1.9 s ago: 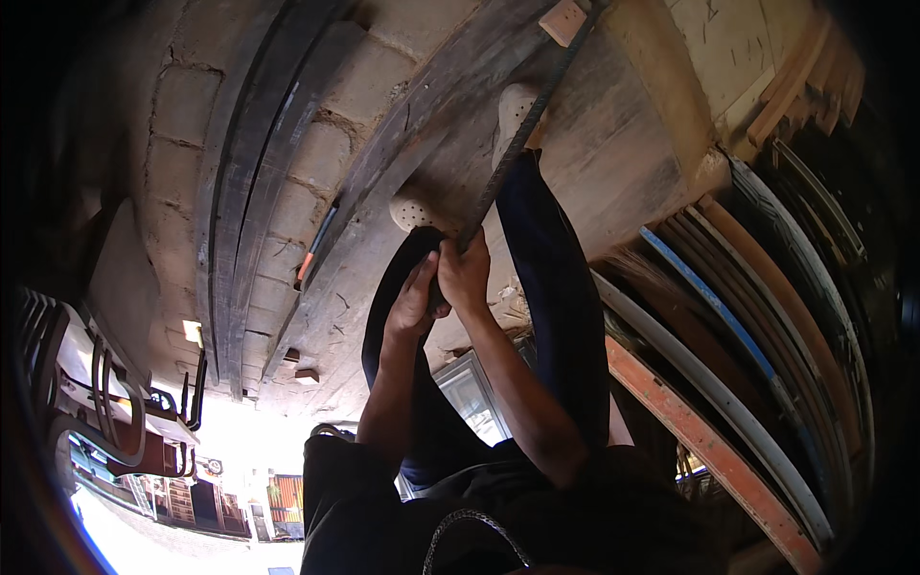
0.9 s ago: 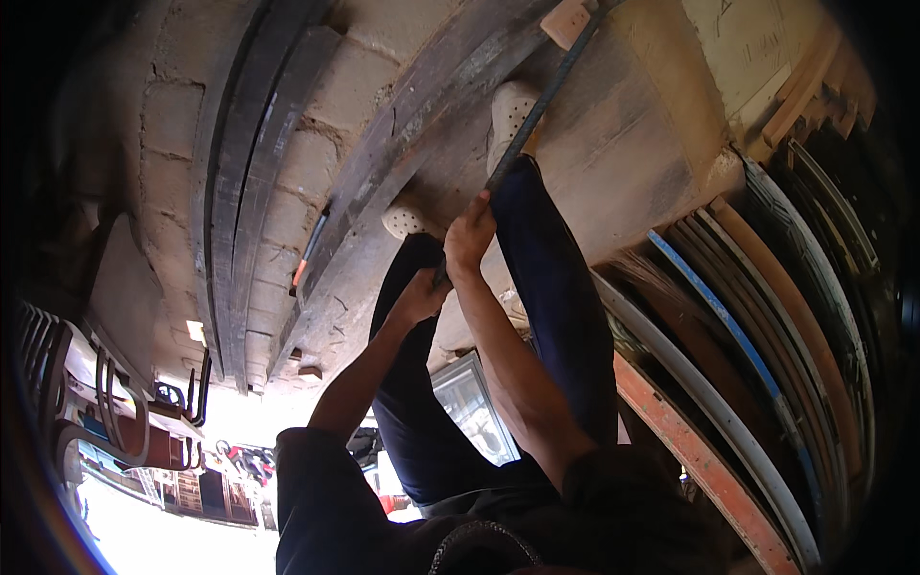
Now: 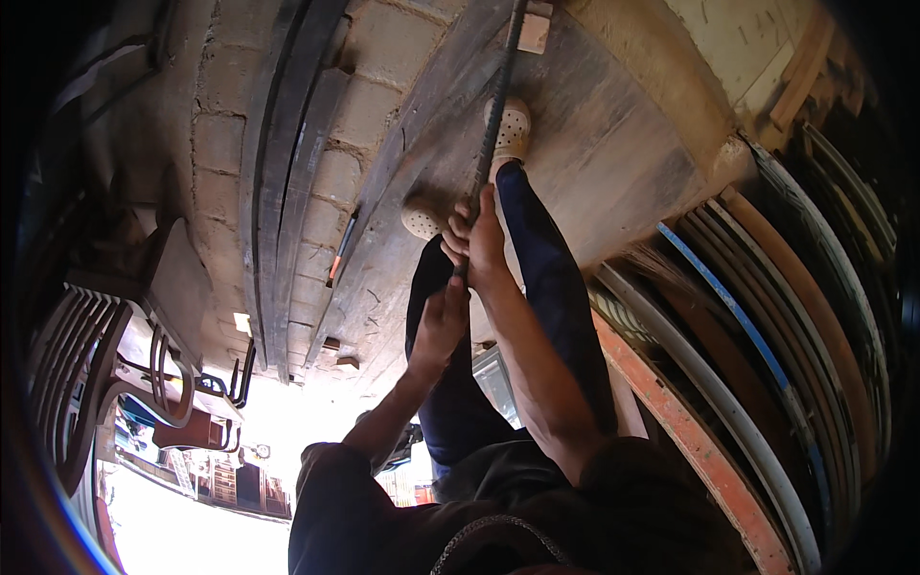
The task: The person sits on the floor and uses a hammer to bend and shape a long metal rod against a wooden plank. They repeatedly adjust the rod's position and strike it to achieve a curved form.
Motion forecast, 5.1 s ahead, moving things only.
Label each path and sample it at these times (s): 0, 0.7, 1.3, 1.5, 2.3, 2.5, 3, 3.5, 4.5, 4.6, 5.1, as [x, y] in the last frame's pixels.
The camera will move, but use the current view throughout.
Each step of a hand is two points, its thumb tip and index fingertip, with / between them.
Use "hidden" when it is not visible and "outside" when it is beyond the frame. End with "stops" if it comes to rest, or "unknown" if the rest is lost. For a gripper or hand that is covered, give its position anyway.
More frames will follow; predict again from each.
long ribbed steel pry bar: [487, 155] [522, 197] [553, 163] [533, 163] [565, 156] [563, 156] [545, 162] [510, 159] [577, 157] [584, 156] [591, 126]
small square wooden block: [530, 32] [532, 17] [534, 13] [518, 13] outside stops
long weathered wooden plank: [463, 101] [463, 101] [463, 101] [463, 101] [463, 101] [463, 101] [463, 101] [479, 67] [502, 45] [507, 37] [500, 27]
left hand: [452, 277]/[462, 310] [488, 350]/[504, 376] [519, 343]/[537, 367] [542, 359]/[551, 371] [547, 304]/[560, 335] [541, 306]/[554, 335] [524, 302]/[531, 330] [489, 292]/[485, 297] [599, 311]/[594, 311] [599, 311]/[594, 313] [451, 102]/[423, 85]
right hand: [492, 185]/[464, 214] [515, 248]/[493, 279] [547, 204]/[531, 241] [537, 215]/[523, 254] [554, 201]/[530, 226] [550, 202]/[529, 227] [531, 195]/[508, 220] [499, 181]/[471, 192] [548, 166]/[541, 182] [551, 177]/[551, 192] [593, 279]/[591, 270]

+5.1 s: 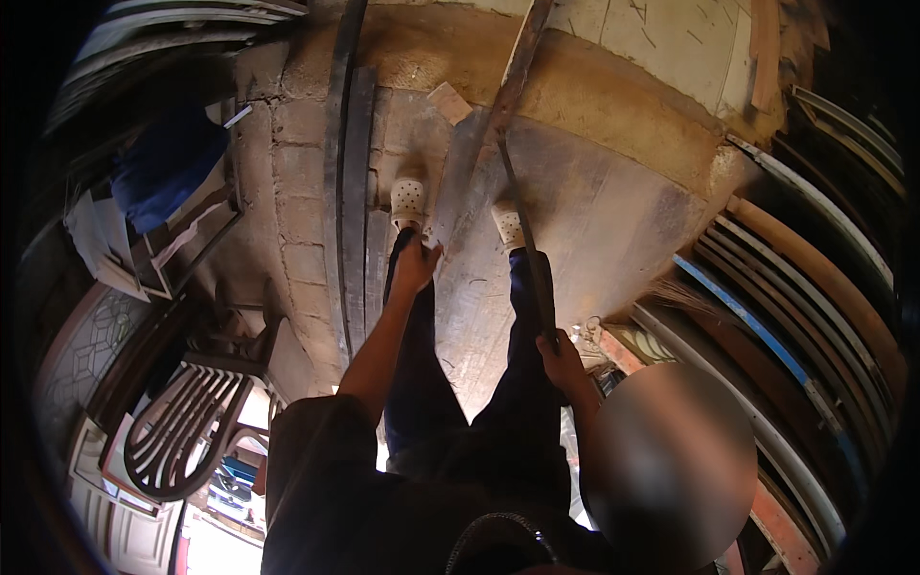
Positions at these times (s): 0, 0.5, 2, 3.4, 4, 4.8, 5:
long ribbed steel pry bar: [528, 237] [505, 232] [520, 244] [496, 234] [472, 233] [465, 237] [475, 233]
small square wooden block: [450, 103] [452, 103] [499, 138] [511, 133] stops
long weathered wooden plank: [479, 147] [487, 148] [481, 180] stops
left hand: [441, 247]/[424, 237] [457, 88]/[407, 96] [486, 124]/[474, 121] [493, 120]/[484, 119] [488, 117]/[483, 118] [477, 111]/[471, 110] [483, 112]/[475, 111]
right hand: [541, 338]/[548, 331] [514, 369]/[521, 377] [533, 396]/[537, 404] [495, 379]/[499, 388] [453, 362]/[455, 365] [450, 374]/[454, 372] [469, 365]/[472, 364]

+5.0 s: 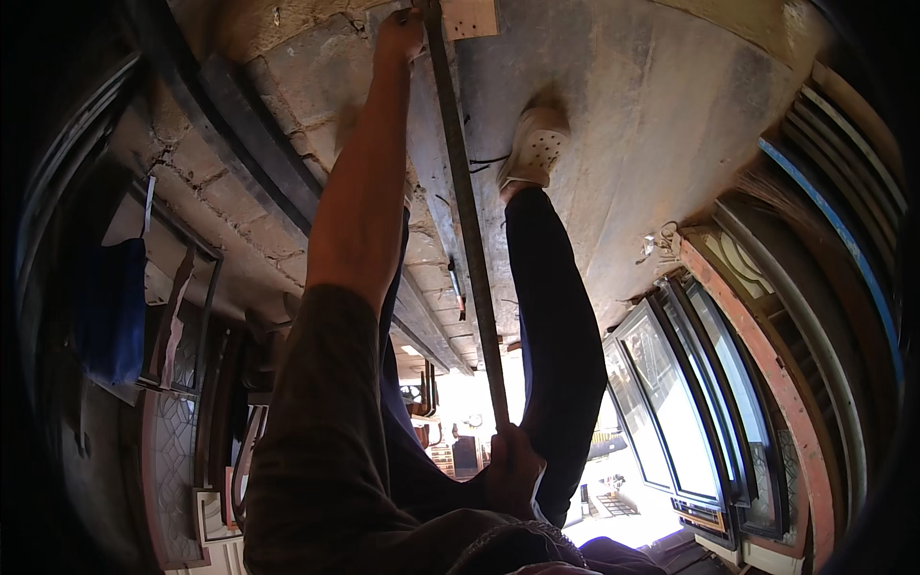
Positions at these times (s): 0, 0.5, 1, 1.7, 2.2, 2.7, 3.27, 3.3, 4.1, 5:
long ribbed steel pry bar: [467, 213] [432, 204] [455, 213] [448, 201] [433, 187] [432, 181] [414, 187] [413, 186] [405, 176] [403, 162]
left hand: [412, 8]/[406, 12] [410, 15]/[403, 19] [479, 275]/[476, 285] [461, 249]/[462, 261] [443, 239]/[445, 247] [439, 236]/[439, 244] [443, 228]/[424, 225] [446, 227]/[420, 220] [453, 221]/[417, 205] [451, 207]/[419, 194]
right hand: [495, 438]/[502, 428] [437, 373]/[445, 371] [455, 358]/[468, 363] [446, 326]/[461, 328] [429, 307]/[441, 306] [426, 300]/[438, 302] [425, 290]/[444, 275] [426, 287]/[449, 268] [424, 271]/[465, 252] [422, 262]/[464, 238]

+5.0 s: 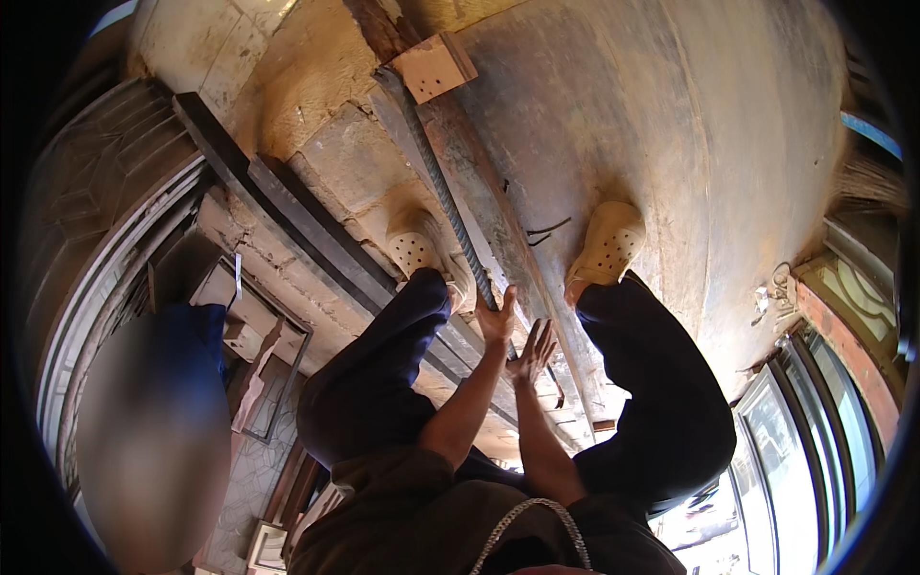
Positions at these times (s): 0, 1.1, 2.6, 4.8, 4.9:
long ribbed steel pry bar: [463, 241] [481, 240] [467, 244] [476, 232] [478, 220]
left hand: [514, 286]/[483, 275] [511, 282]/[515, 305] [485, 285]/[492, 272] [511, 253]/[480, 242] [510, 248]/[478, 238]
right hand: [497, 347]/[542, 318] [514, 351]/[523, 360] [509, 344]/[517, 357] [530, 325]/[560, 316] [529, 321]/[559, 308]

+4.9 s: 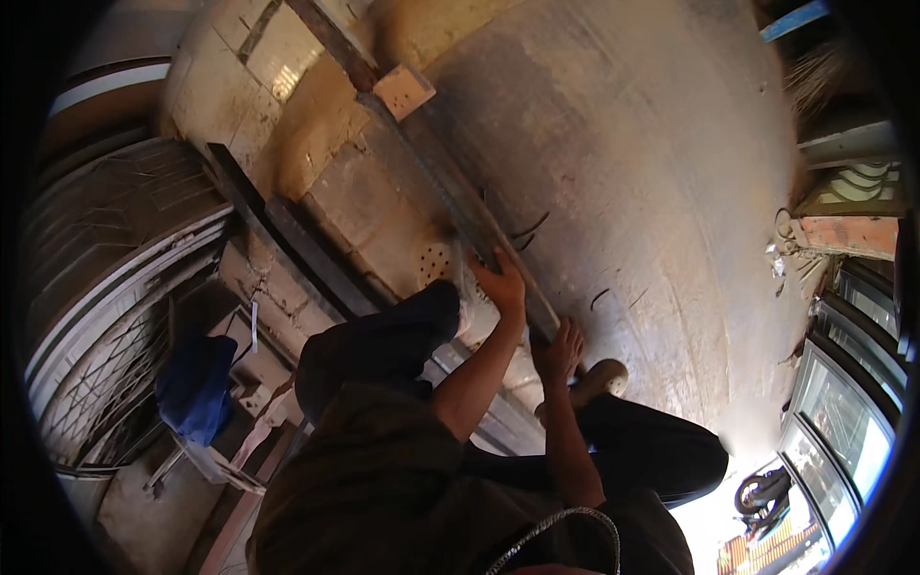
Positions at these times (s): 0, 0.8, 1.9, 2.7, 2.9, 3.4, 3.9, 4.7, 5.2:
long ribbed steel pry bar: [469, 230] [514, 194] [491, 228] [494, 222] [502, 223] [478, 227] [454, 234] [442, 218] [453, 228]
left hand: [500, 247]/[471, 247] [534, 214]/[487, 225] [517, 233]/[493, 223] [515, 233]/[503, 223] [519, 231]/[506, 222] [499, 241]/[490, 229] [474, 248]/[472, 239] [455, 237]/[468, 236] [469, 247]/[470, 244]
right hand: [536, 332]/[565, 313] [650, 204]/[692, 197] [660, 212]/[695, 200] [661, 210]/[694, 198] [651, 225]/[668, 221] [546, 312]/[549, 329] [503, 348]/[524, 333] [506, 338]/[519, 343] [509, 340]/[518, 347]

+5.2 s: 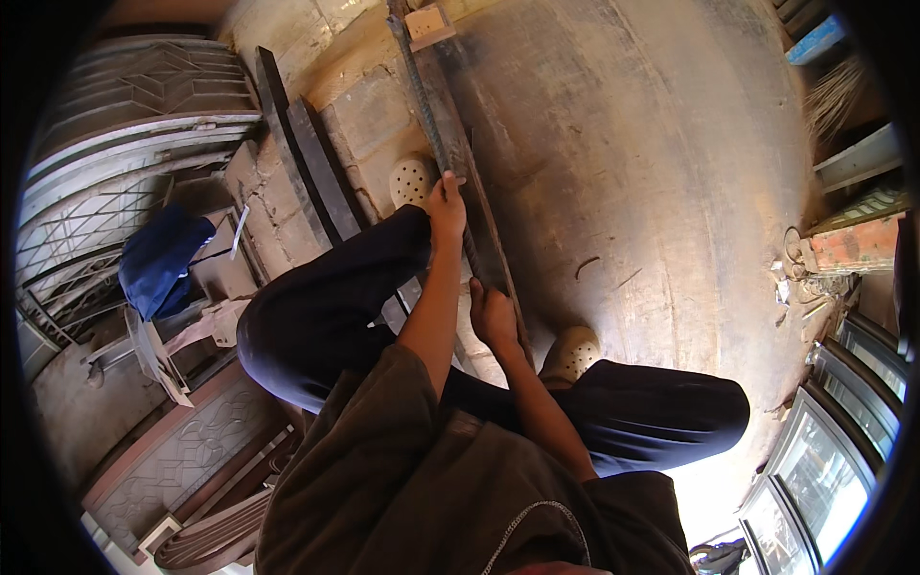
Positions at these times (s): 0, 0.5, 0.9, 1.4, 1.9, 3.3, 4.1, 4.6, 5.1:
left hand: [450, 171]/[453, 179] [446, 174]/[450, 182] [442, 167]/[461, 179] [445, 166]/[454, 190] [448, 171]/[453, 190] [447, 167]/[461, 176] [456, 166]/[458, 177] [457, 164]/[457, 177] [465, 168]/[427, 171]
right hand: [471, 283]/[480, 299] [469, 285]/[484, 298] [476, 288]/[487, 310] [471, 283]/[483, 305] [466, 287]/[483, 292] [481, 281]/[494, 290] [483, 275]/[495, 287] [478, 273]/[495, 277] [471, 272]/[499, 245]

